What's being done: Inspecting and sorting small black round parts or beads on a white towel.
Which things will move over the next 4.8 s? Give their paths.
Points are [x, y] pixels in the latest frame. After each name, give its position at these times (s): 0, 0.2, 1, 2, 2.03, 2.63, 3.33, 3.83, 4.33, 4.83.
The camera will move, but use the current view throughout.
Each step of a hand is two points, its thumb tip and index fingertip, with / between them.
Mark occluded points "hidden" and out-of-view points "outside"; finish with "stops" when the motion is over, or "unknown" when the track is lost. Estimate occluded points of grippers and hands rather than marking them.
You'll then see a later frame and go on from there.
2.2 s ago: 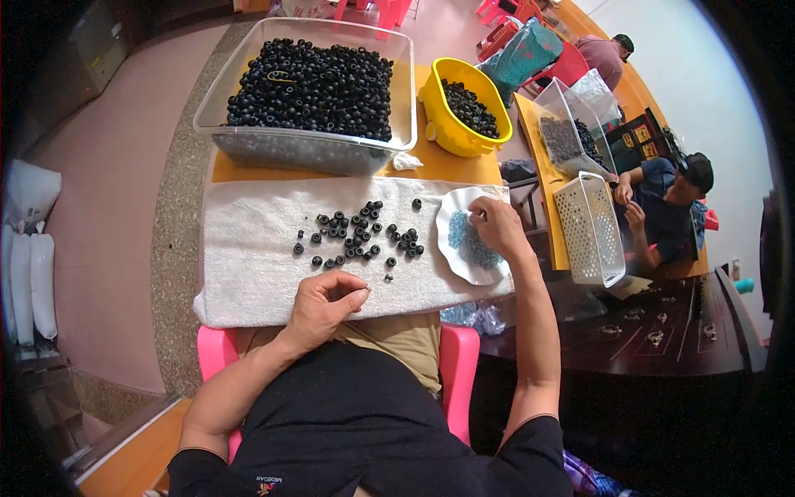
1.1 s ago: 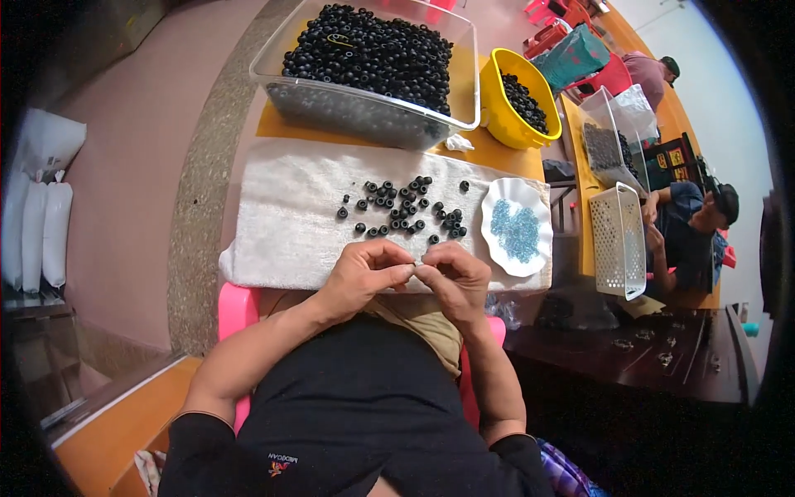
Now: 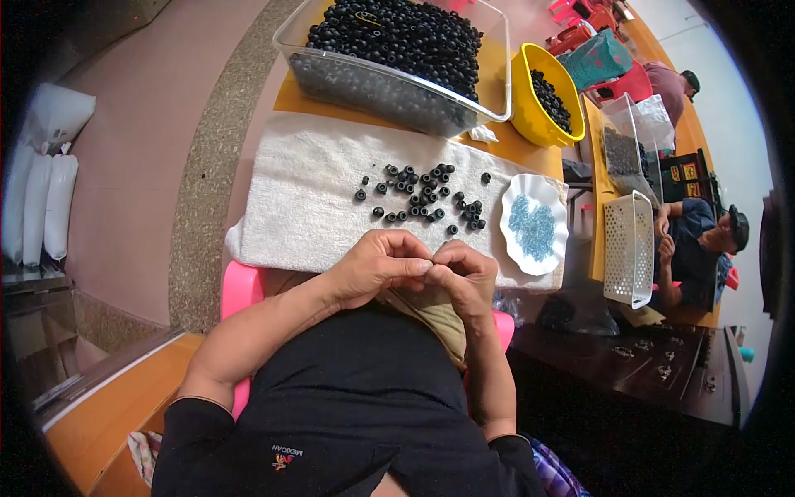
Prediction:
small black plug: [446, 245] [446, 245] [446, 244] hidden hidden hidden [438, 258] [435, 257] [434, 251] [434, 251]
right hand: [429, 270]/[433, 263] [427, 270]/[431, 257] [451, 252]/[454, 242] [453, 259]/[455, 251] [453, 259]/[455, 251] [453, 258]/[450, 252] [444, 265]/[443, 257] [439, 263]/[436, 258] [438, 260]/[437, 249] [439, 266]/[449, 244]

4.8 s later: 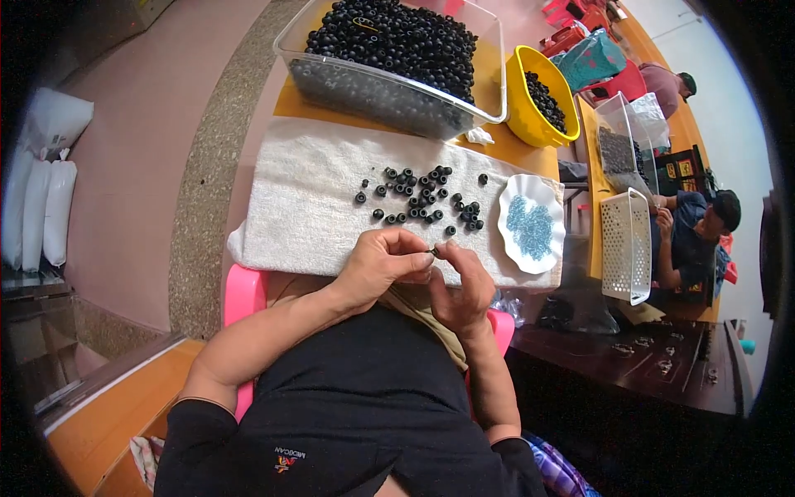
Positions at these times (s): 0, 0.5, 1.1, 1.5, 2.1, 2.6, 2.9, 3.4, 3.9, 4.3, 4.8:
black round bead: [430, 255] [431, 258] [434, 258] [434, 260] [440, 255] [532, 179] hidden hidden hidden hidden hidden
black round bead: [482, 179] [482, 179] [482, 179] [482, 179] [482, 179] [482, 179] [482, 179] [482, 179] [481, 182] [457, 206] hidden
right hand: [438, 266]/[447, 244] [428, 265]/[454, 240] [429, 265]/[457, 237] [433, 267]/[445, 237] [442, 262]/[449, 239] [531, 182]/[538, 169] [577, 117]/[590, 106] [508, 180]/[508, 170] [486, 191]/[486, 178] [462, 220]/[460, 200] [425, 265]/[427, 246]

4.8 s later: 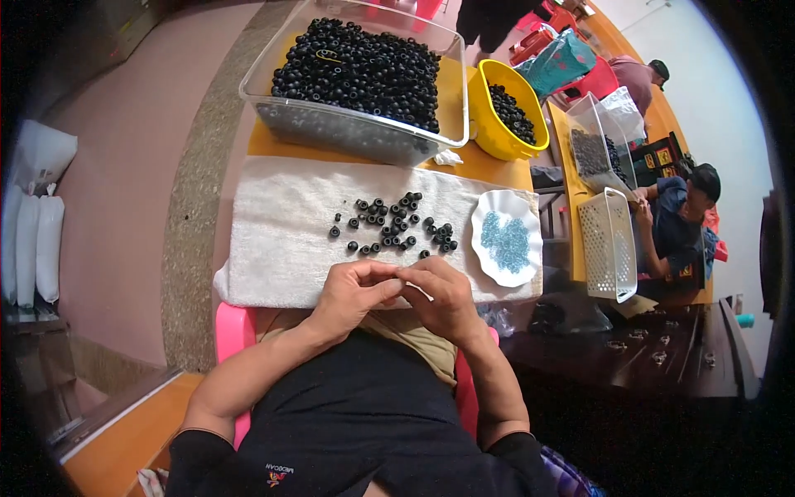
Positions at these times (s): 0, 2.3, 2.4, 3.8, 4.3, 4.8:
right hand: [403, 290]/[402, 273] [411, 297]/[417, 293] [411, 299]/[417, 293] [407, 301]/[412, 294] [402, 296]/[408, 288] [406, 290]/[407, 284]

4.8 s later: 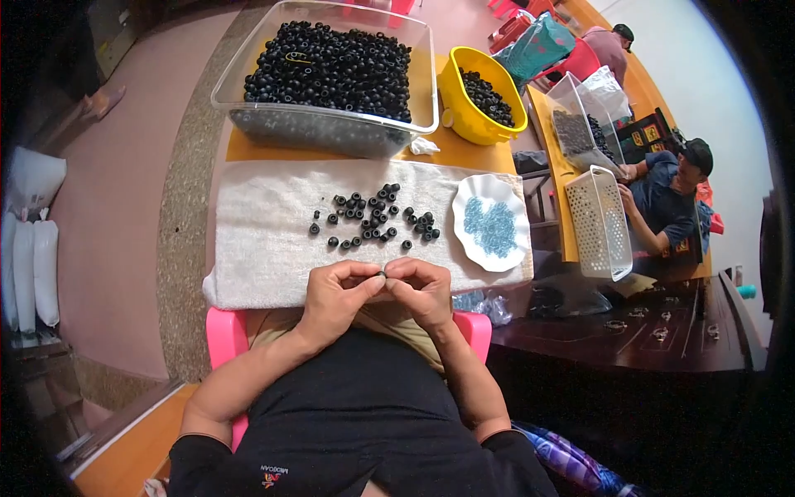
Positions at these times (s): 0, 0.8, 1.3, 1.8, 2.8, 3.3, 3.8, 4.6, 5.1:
right hand: [389, 283]/[390, 277] [390, 289]/[396, 287] [386, 287]/[383, 276] [380, 286]/[387, 283] [377, 281]/[386, 281] [380, 288]/[388, 285] [382, 291]/[391, 289] [403, 274]/[403, 267] [413, 269]/[410, 254]

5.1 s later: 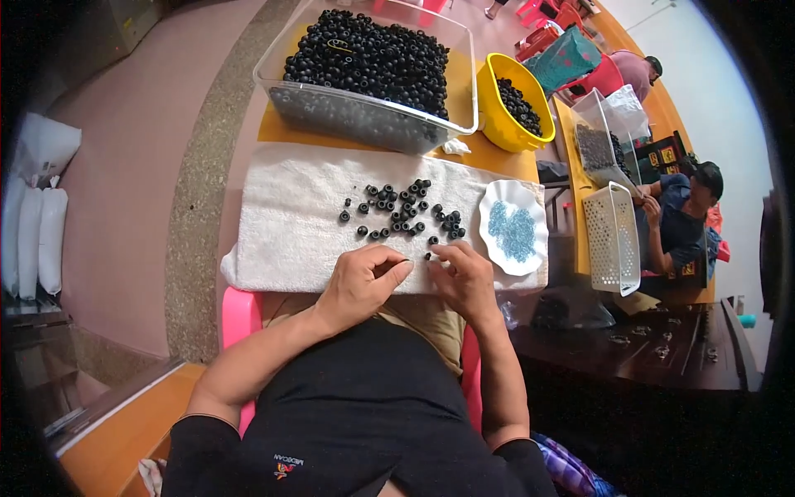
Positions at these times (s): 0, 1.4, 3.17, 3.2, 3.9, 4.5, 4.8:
left hand: [407, 267]/[403, 263] [410, 273]/[412, 274] stops
right hand: [438, 265]/[436, 250] [503, 245]/[501, 239] [515, 240]/[517, 236] [514, 242]/[516, 238] [423, 274]/[423, 274] [415, 287]/[420, 277] [434, 280]/[438, 270]

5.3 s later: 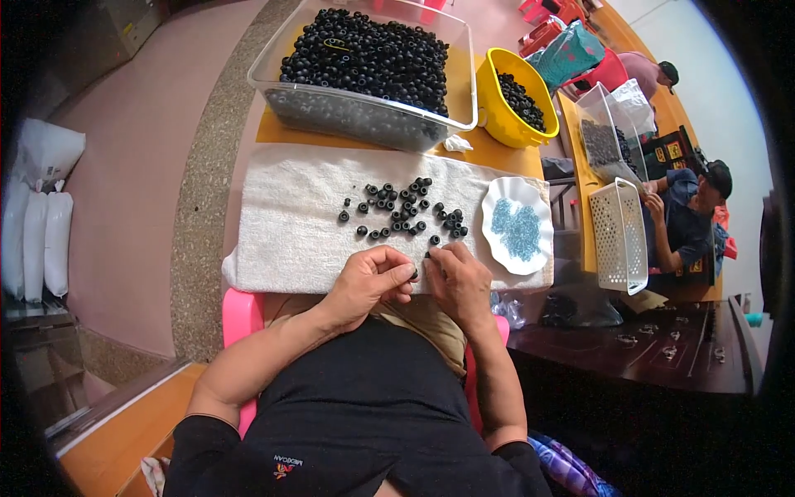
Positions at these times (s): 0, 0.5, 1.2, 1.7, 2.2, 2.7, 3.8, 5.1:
small black plug: [427, 255] [424, 253] [426, 259] [427, 263] [420, 270] [419, 271] hidden [424, 267]
right hand: [429, 264]/[436, 254] [426, 261]/[432, 255] [428, 269]/[426, 262] [431, 270]/[431, 263] [423, 278]/[422, 270] [420, 278]/[421, 271] [422, 277]/[420, 268] [418, 279]/[449, 247]

